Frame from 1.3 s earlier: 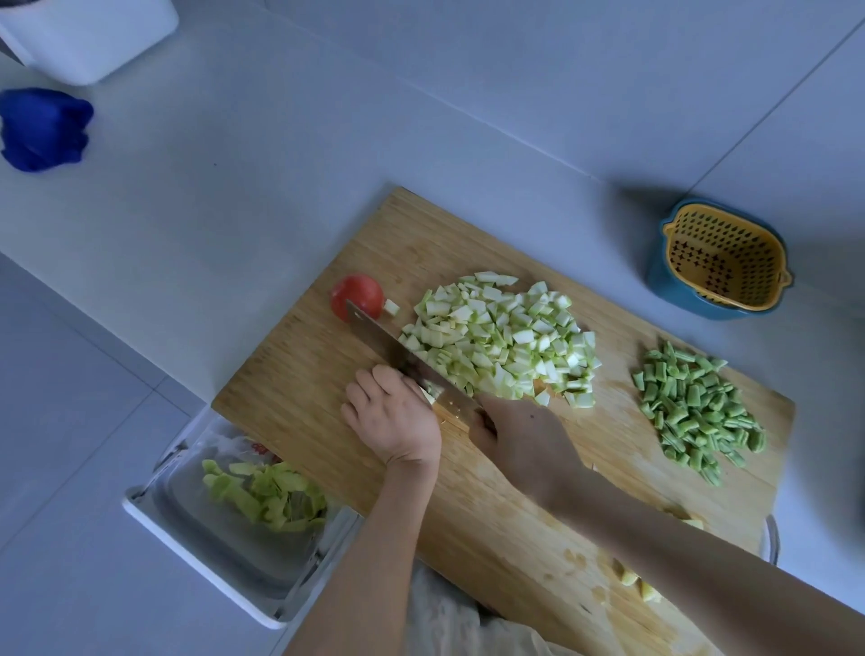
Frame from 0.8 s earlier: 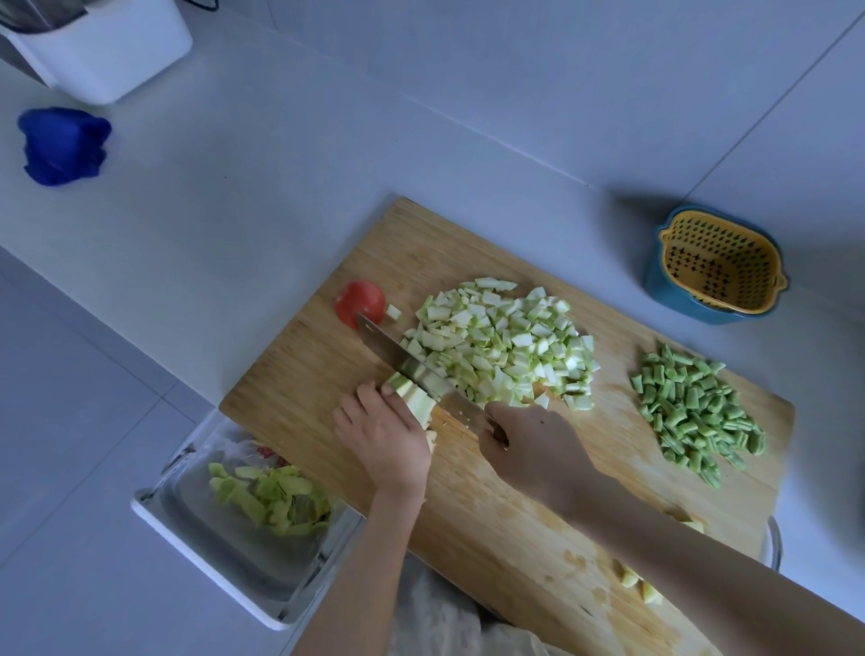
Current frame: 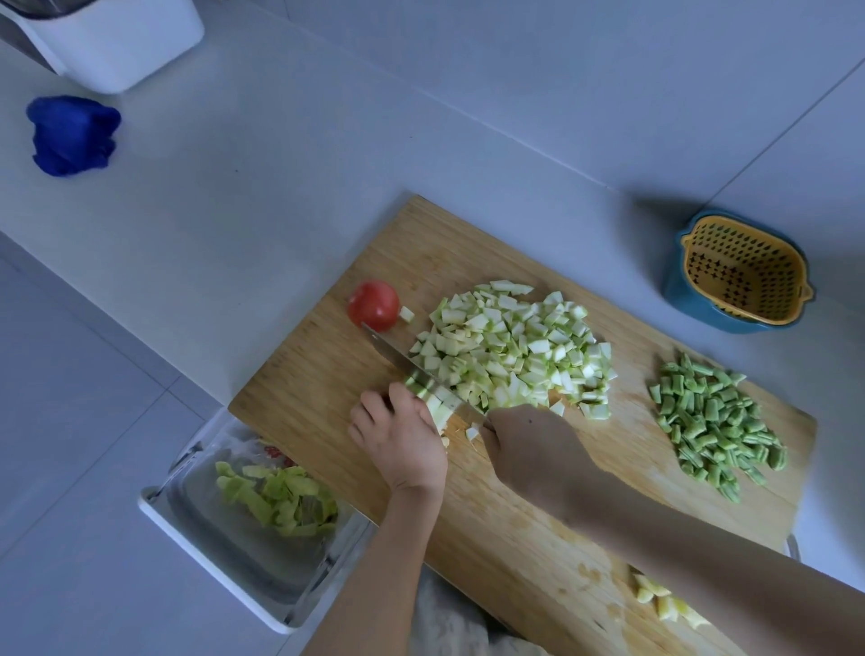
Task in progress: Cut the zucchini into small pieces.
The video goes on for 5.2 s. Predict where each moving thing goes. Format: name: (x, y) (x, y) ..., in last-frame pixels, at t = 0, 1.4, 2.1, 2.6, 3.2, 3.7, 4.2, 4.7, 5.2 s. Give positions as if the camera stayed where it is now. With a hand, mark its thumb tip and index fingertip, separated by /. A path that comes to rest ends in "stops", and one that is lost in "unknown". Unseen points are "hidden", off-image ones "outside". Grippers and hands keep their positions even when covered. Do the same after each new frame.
steel cleaver with wooden handle: (422, 373) (401, 381) (406, 386) (399, 385) (403, 387) (412, 373) (399, 404) (399, 402) (392, 399)
left hand: (399, 404)/(403, 407) (393, 400)/(398, 403) (385, 409)/(390, 417) (387, 410)/(392, 416) (386, 414)/(392, 419) (386, 407)/(394, 419) (383, 425)/(388, 431) (386, 442)/(389, 435) (373, 425)/(385, 431)
right hand: (490, 416)/(500, 448) (473, 425)/(474, 446) (480, 433)/(480, 459) (468, 429)/(469, 452) (465, 430)/(483, 464) (457, 423)/(473, 456) (461, 445)/(475, 479) (456, 450)/(474, 484) (453, 450)/(470, 480)

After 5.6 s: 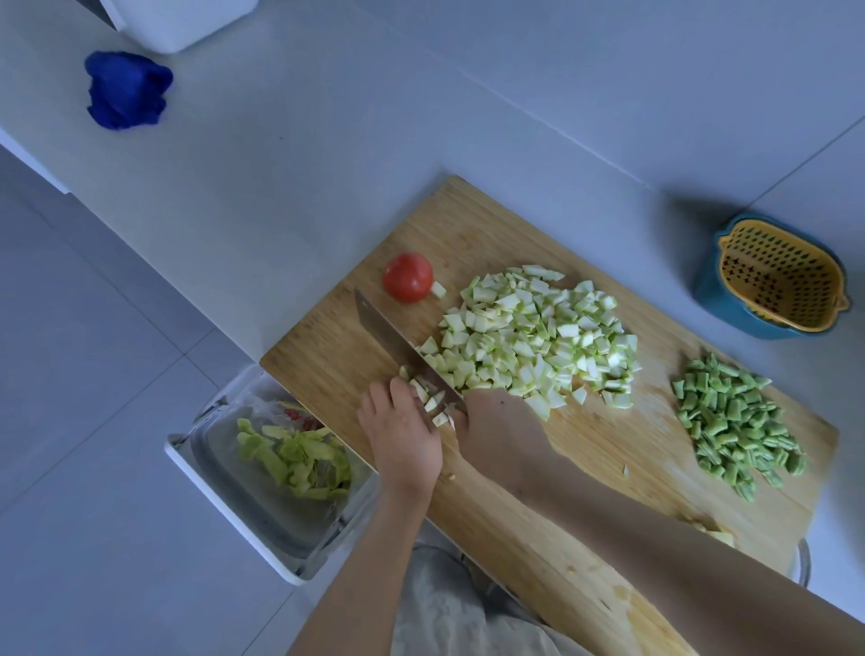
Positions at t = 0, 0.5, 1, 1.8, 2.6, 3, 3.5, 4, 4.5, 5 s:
steel cleaver with wooden handle: (408, 354) (411, 364) (416, 360) (407, 364) (468, 337) (541, 340) (534, 346) (499, 372) (559, 355) (637, 347)
pale green zucchini pieces: (534, 339) (534, 339) (534, 339) (534, 339) (534, 339) (534, 339) (546, 336) (533, 307) (556, 316) (546, 352)
left hand: (405, 400)/(410, 400) (400, 394)/(408, 402) (396, 407)/(405, 410) (398, 415)/(407, 411) (472, 372)/(461, 383) (462, 315)/(460, 330) (373, 251)/(396, 266) (595, 342)/(615, 320) (534, 305)/(532, 314) (519, 269)/(517, 281)
right hand: (460, 400)/(474, 428) (461, 412)/(475, 440) (463, 412)/(479, 440) (452, 419)/(466, 448) (512, 416)/(515, 435) (592, 419)/(603, 437) (641, 440)/(626, 425) (635, 385)/(617, 381) (691, 387)/(661, 385) (812, 394)/(775, 397)

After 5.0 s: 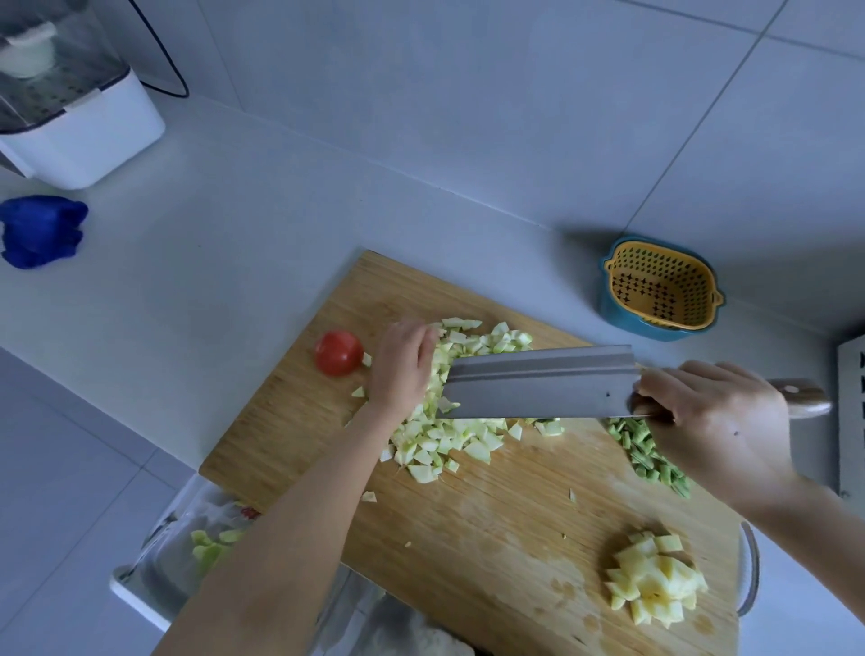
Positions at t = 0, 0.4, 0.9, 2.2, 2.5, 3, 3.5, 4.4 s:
steel cleaver with wooden handle: (538, 383) (531, 362) (474, 437) (397, 356) (416, 360) (445, 434) (437, 365) (450, 410)
red tomato: (338, 353) (338, 353) (344, 346) (281, 340) (285, 352) (298, 377) (342, 417) (337, 421)
pale green zucchini pieces: (457, 406) (465, 398) (465, 398) (466, 352) (465, 354) (450, 365) (454, 368) (457, 369)
left hand: (432, 329)/(435, 338) (429, 361)/(416, 339) (366, 368)/(359, 331) (301, 334)/(279, 309) (307, 347)/(285, 321) (325, 381)/(305, 349) (365, 440)/(355, 391) (507, 358)/(497, 309)
right hand: (680, 397)/(654, 405) (664, 372)/(648, 385) (546, 472)/(571, 470) (459, 379)/(478, 392) (475, 396)/(495, 409) (516, 430)/(524, 429) (517, 388)/(527, 382) (549, 367)/(537, 377)

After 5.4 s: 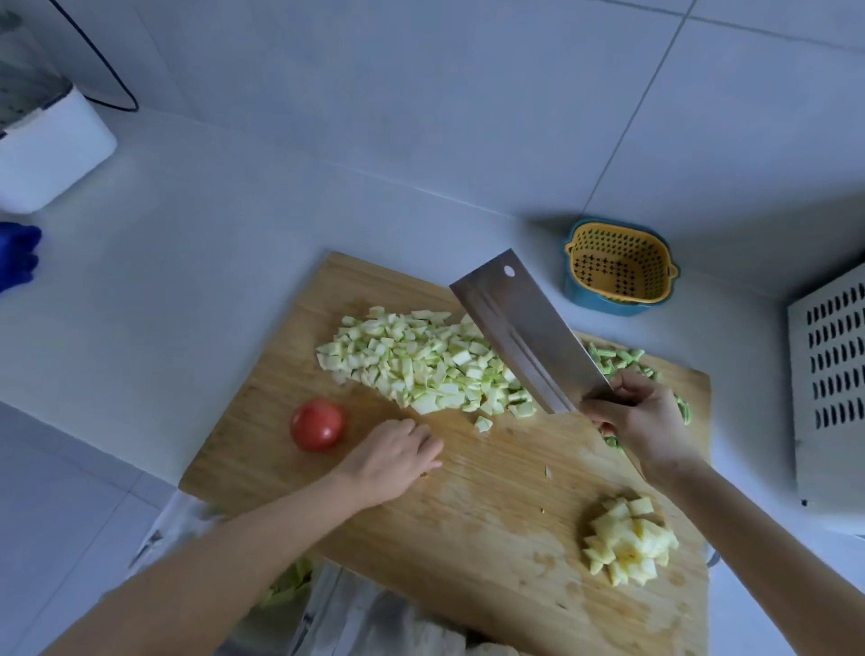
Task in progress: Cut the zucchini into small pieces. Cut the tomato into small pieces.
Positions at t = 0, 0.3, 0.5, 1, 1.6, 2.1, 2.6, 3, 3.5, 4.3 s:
steel cleaver with wooden handle: (530, 331) (541, 336) (562, 324) (620, 297) (562, 321) (536, 320) (505, 333) (430, 447) (377, 451) (325, 426)
red tomato: (318, 425) (318, 425) (318, 425) (318, 425) (318, 425) (318, 425) (318, 425) (325, 440) (350, 484) (353, 484)
left hand: (425, 470)/(415, 455) (410, 430)/(421, 420) (465, 455)/(470, 443) (513, 436)/(530, 419) (428, 451)/(417, 439) (419, 407)/(428, 418) (351, 365)/(335, 363) (346, 440)/(329, 407) (355, 483)/(339, 458) (351, 474)/(338, 481)
right hand: (580, 414)/(597, 411) (584, 425)/(607, 422) (597, 422)/(615, 415) (649, 397)/(672, 392) (610, 405)/(626, 399) (586, 408)/(604, 399) (566, 405)/(580, 407) (500, 501)/(513, 513) (432, 501)/(445, 528) (387, 469)/(389, 488)

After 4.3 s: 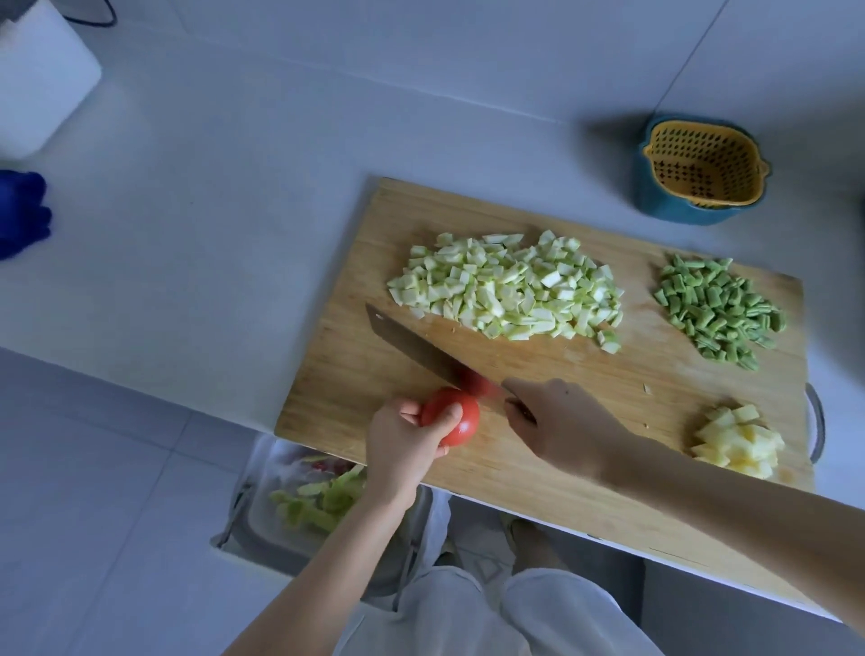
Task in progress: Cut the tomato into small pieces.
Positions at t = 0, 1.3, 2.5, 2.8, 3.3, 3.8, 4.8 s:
steel cleaver with wooden handle: (435, 358) (472, 388) (496, 392) (454, 386) (466, 386) (414, 378) (411, 379)
right hand: (507, 397)/(517, 414) (546, 413)/(556, 431) (578, 420)/(611, 444) (527, 407)/(541, 427) (548, 419)/(579, 442) (487, 405)/(495, 418) (478, 403)/(488, 416)

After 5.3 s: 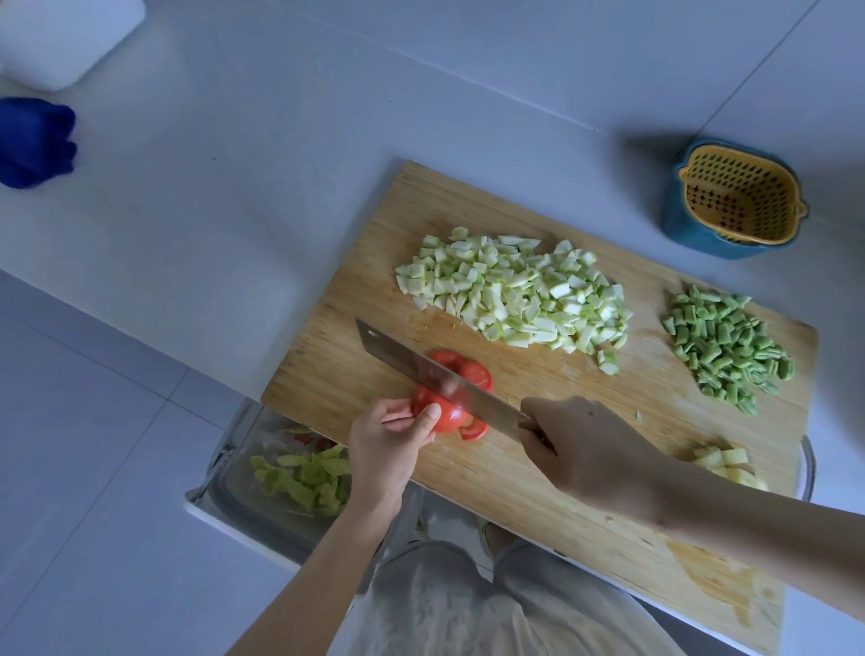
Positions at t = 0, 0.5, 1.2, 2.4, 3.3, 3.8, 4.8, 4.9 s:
steel cleaver with wooden handle: (438, 379) (409, 376) (395, 346) (394, 370) (459, 400) (397, 369) (457, 409) (460, 413)
right hand: (516, 420)/(536, 445) (473, 412)/(476, 428) (453, 386)/(466, 410) (463, 409)/(474, 427) (536, 447)/(553, 477) (460, 412)/(470, 430) (530, 457)/(552, 486) (531, 459)/(552, 488)

